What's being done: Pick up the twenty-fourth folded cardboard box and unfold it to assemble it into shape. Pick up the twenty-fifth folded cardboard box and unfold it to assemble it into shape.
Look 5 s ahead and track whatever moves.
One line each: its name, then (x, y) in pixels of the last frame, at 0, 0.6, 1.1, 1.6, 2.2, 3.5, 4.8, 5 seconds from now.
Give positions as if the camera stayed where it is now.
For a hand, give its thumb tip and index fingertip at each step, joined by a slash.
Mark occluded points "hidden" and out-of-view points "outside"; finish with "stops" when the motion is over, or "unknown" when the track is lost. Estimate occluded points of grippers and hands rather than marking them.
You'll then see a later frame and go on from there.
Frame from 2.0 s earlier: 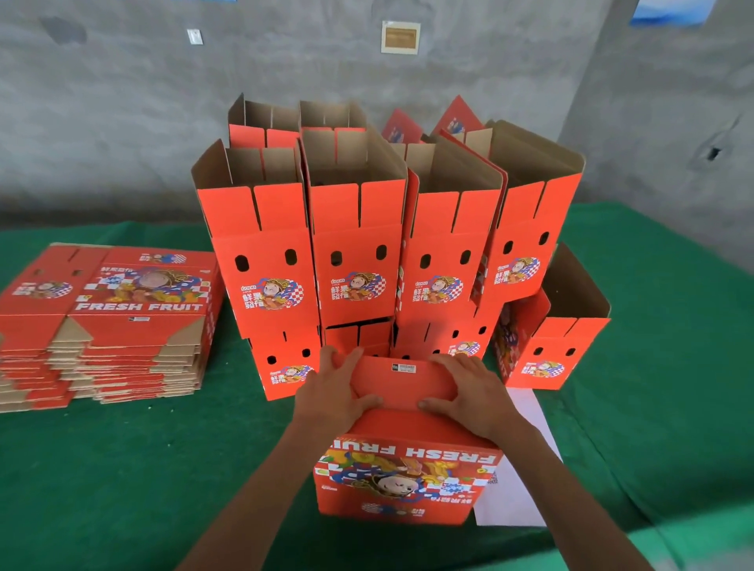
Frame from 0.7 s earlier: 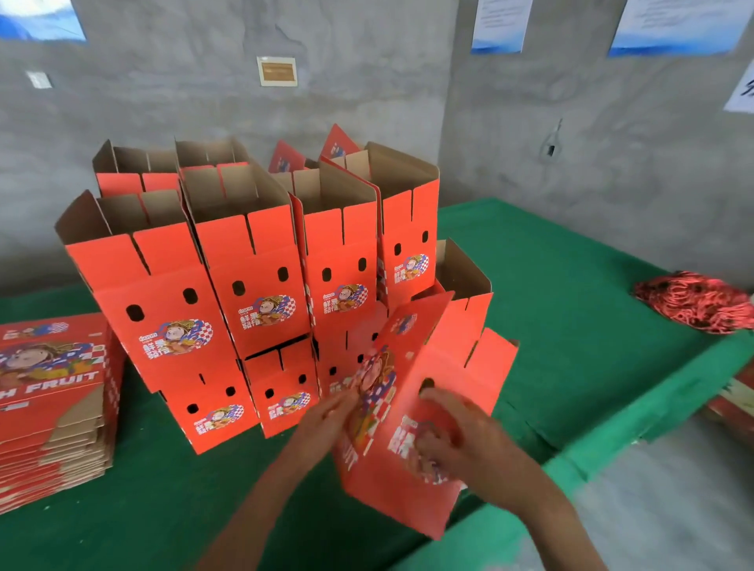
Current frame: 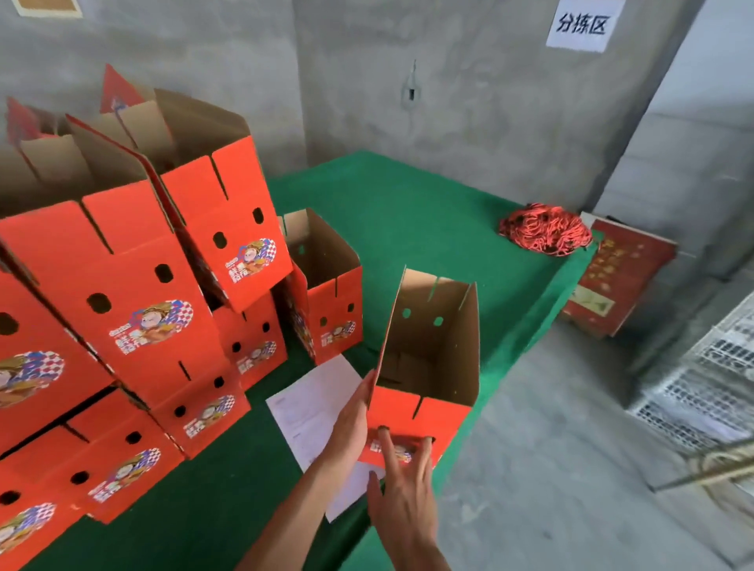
red fruit cardboard box: (422, 371) (404, 240) (361, 219) stops
red fruit cardboard box: outside outside outside outside outside outside (30, 559) (126, 508)
left hand: (371, 377)/(387, 380) (404, 279)/(391, 276) (376, 269)/(364, 268) (342, 344)/(353, 355) outside unknown
right hand: (375, 476)/(382, 428) (413, 317)/(407, 298) (378, 275)/(364, 257) (358, 355)/(355, 356) outside outside (133, 369)/(129, 358) (211, 345)/(201, 330)

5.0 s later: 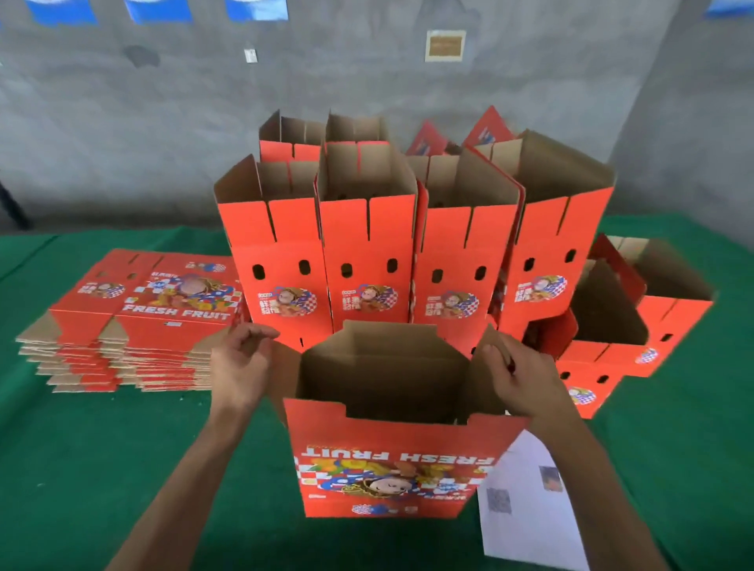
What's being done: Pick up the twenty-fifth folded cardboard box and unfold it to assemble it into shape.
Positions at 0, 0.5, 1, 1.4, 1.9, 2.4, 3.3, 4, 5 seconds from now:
red fruit cardboard box: (391, 424) (414, 436) (413, 445) (416, 442) (412, 443) (412, 458) (409, 460) (434, 443) (747, 462)
left hand: (264, 343)/(277, 337) (325, 373)/(330, 369) (325, 392)/(334, 376) (366, 403)/(353, 348) (353, 386)/(356, 353) (362, 419)/(381, 381) (362, 399)/(350, 388) (368, 381)/(371, 399) outside/(742, 448)
right hand: (490, 350)/(486, 334) (529, 366)/(528, 370) (531, 373)/(527, 376) (483, 377)/(463, 375) (463, 414)/(457, 366) (462, 398)/(450, 404) (488, 428)/(486, 480) (529, 413)/(520, 416) (681, 537)/(709, 511)

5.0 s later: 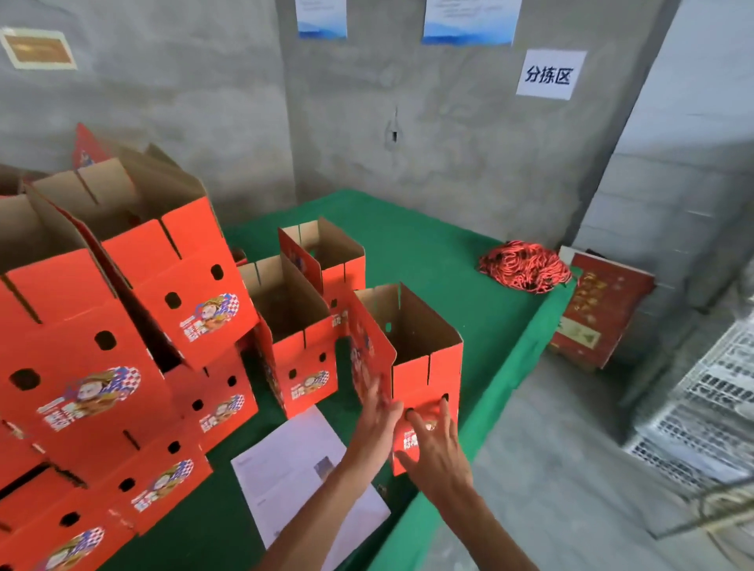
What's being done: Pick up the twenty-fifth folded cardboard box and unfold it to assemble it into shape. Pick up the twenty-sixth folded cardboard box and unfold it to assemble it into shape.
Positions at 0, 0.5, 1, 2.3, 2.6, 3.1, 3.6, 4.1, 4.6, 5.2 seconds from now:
red fruit cardboard box: (404, 365) (377, 295) (349, 275) hidden hidden hidden hidden hidden (264, 338) (264, 338)
left hand: (408, 390)/(391, 363) (391, 336)/(377, 319) (368, 329)/(355, 315) outside unknown
right hand: (397, 447)/(404, 413) (385, 379)/(385, 341) (361, 340)/(352, 321) outside outside outside outside outside (69, 505)/(49, 513) (221, 437)/(192, 431)

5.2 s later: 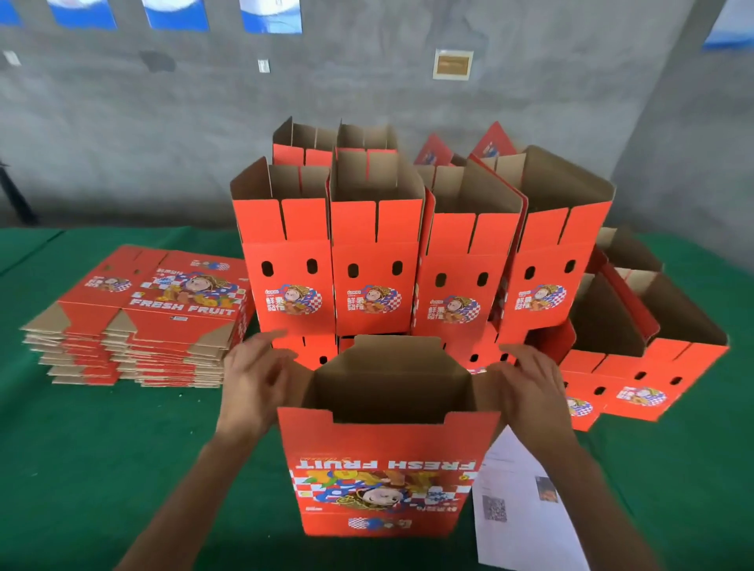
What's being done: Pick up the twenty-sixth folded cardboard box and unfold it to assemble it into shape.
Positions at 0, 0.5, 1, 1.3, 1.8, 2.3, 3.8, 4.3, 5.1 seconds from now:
red fruit cardboard box: (386, 438) (380, 429) (381, 435) (381, 428) (377, 429) (379, 430) (418, 411) (639, 454) outside
left hand: (284, 366)/(295, 360) (299, 413)/(305, 395) (322, 410)/(340, 352) (347, 408)/(357, 390) (373, 387)/(357, 335) (351, 373)/(362, 366) (339, 359)/(337, 377) (571, 406)/(580, 439) (741, 461)/(690, 430)
right hand: (509, 392)/(493, 374) (469, 378)/(447, 369) (456, 376)/(451, 370) (460, 363)/(441, 357) (442, 394)/(444, 364) (432, 393)/(425, 378) (492, 369)/(491, 373) (583, 460)/(581, 406) (669, 546)/(682, 519)

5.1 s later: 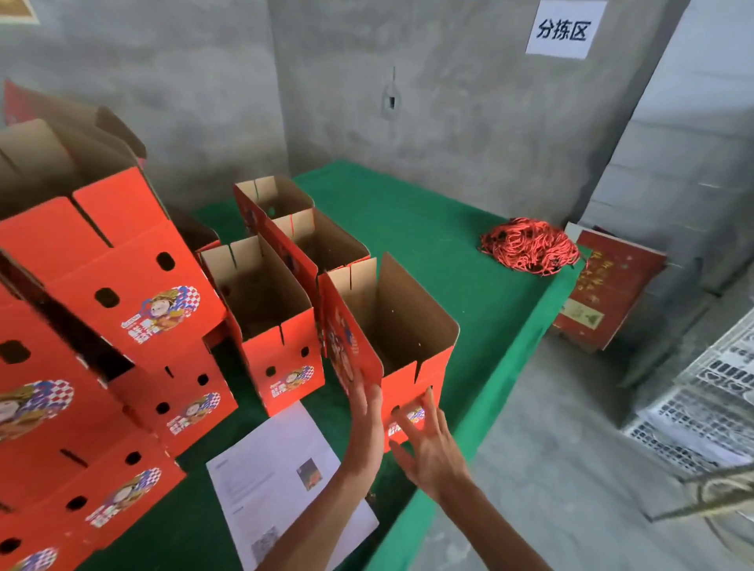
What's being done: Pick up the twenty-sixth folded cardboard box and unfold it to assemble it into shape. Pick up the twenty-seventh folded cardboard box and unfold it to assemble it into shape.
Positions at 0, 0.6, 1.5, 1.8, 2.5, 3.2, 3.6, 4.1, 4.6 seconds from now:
red fruit cardboard box: (386, 341) (360, 284) (309, 342) stops
left hand: (380, 379)/(361, 357) (344, 318)/(332, 314) outside/(51, 561) outside unknown
right hand: (395, 452)/(395, 421) (364, 372)/(358, 345) (101, 564)/(116, 528) outside outside outside unknown

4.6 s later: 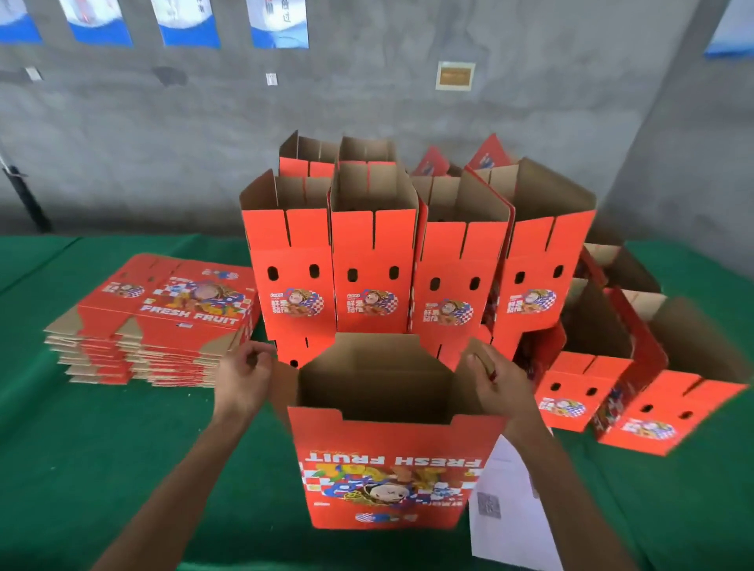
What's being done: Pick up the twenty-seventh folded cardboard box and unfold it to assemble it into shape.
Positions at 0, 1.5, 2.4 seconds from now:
red fruit cardboard box: (389, 433) (399, 455) (402, 460)
left hand: (263, 355)/(278, 353) (341, 403)/(339, 357) (351, 399)/(354, 355)
right hand: (470, 362)/(472, 340) (450, 377)/(445, 360) (452, 411)/(436, 390)

